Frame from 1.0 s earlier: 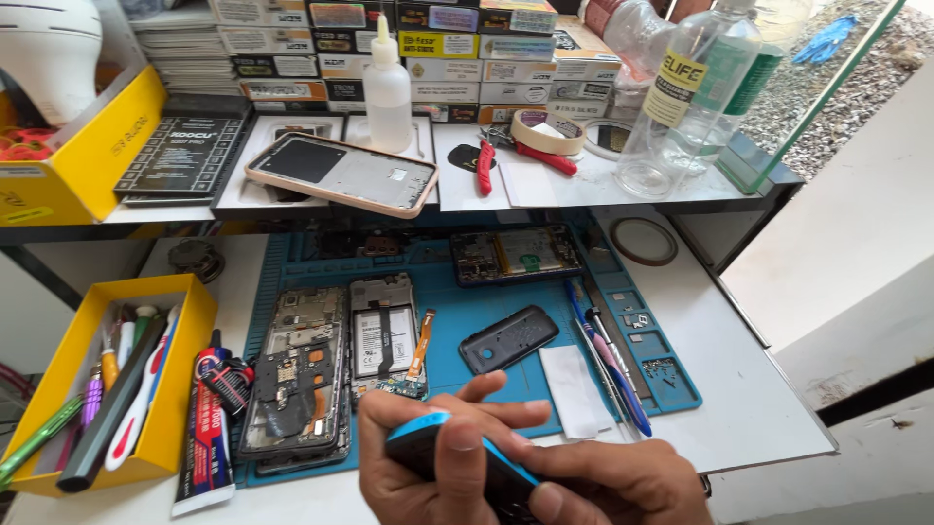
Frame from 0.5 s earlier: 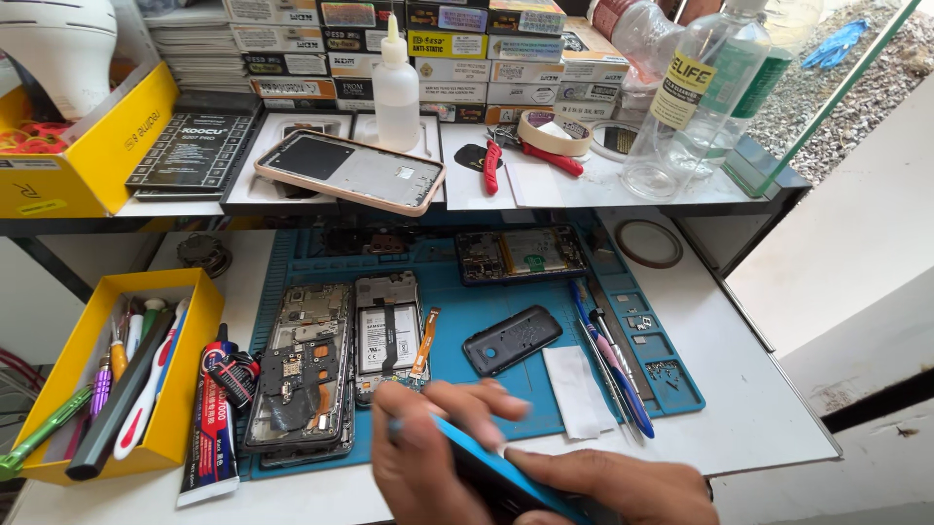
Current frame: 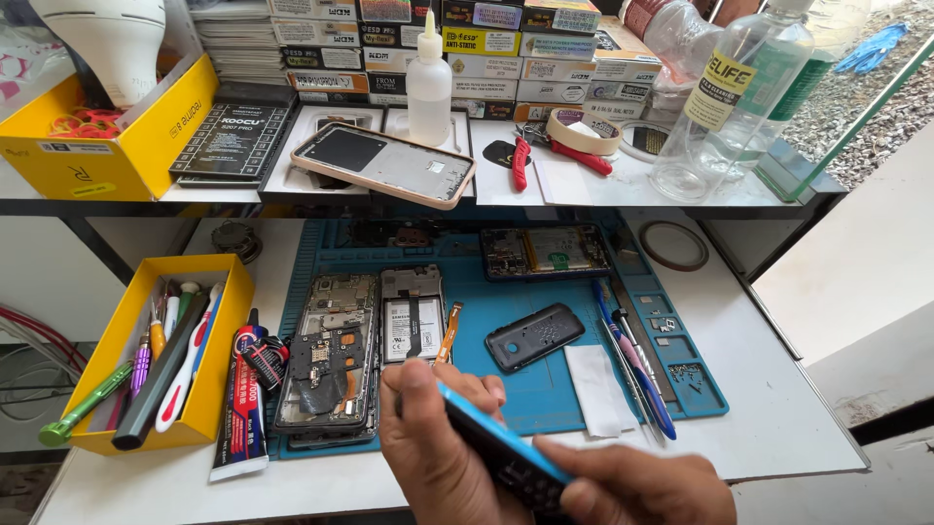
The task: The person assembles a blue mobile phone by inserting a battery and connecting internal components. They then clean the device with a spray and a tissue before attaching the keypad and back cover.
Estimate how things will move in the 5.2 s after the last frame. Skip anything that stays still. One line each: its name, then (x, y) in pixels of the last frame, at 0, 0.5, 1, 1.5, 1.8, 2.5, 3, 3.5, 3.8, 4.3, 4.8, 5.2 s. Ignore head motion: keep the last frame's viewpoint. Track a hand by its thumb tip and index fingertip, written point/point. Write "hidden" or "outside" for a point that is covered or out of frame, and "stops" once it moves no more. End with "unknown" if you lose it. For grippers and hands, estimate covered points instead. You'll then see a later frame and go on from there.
blue keypad mobile phone: (504, 449) (511, 408) (501, 413) (546, 393) (543, 377) (591, 412) (570, 388) (553, 398) (557, 402) (537, 394) (537, 392) (551, 396)
left hand: (411, 358)/(434, 394) (476, 361)/(429, 348) (485, 378)/(437, 377) (516, 365)/(500, 354) (523, 393)/(491, 374) (607, 443)/(622, 424) (495, 376)/(469, 357) (542, 405)/(538, 382) (551, 413)/(549, 389) (521, 411)/(523, 367) (517, 410)/(513, 373) (531, 423)/(528, 384)
right hand: (575, 478)/(559, 454) (595, 374)/(567, 368) (563, 438)/(558, 412) (581, 393)/(580, 370) (592, 385)/(595, 354) (630, 438)/(642, 405) (593, 405)/(600, 366) (570, 409)/(570, 379) (572, 404)/(568, 381) (569, 403)/(569, 361) (580, 392)/(577, 349) (588, 387)/(579, 346)

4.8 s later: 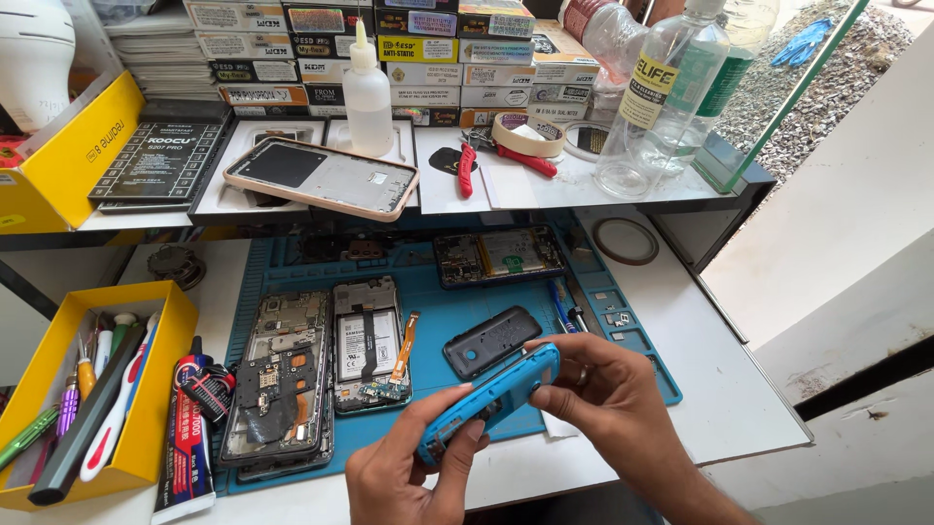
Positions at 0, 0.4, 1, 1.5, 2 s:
blue keypad mobile phone: (492, 401) (505, 404) (448, 398) (500, 397) (509, 400)
slim silver screwdriver: (582, 324) (582, 324) (585, 332) (587, 335) (650, 282)
left hand: (472, 421)/(466, 384) (486, 433)/(481, 394) (401, 374)/(437, 338) (508, 420)/(480, 383) (498, 430)/(483, 380)
right hand: (535, 397)/(529, 353) (541, 391)/(531, 350) (563, 341)/(562, 331) (583, 326)/(600, 335) (675, 237)/(672, 252)

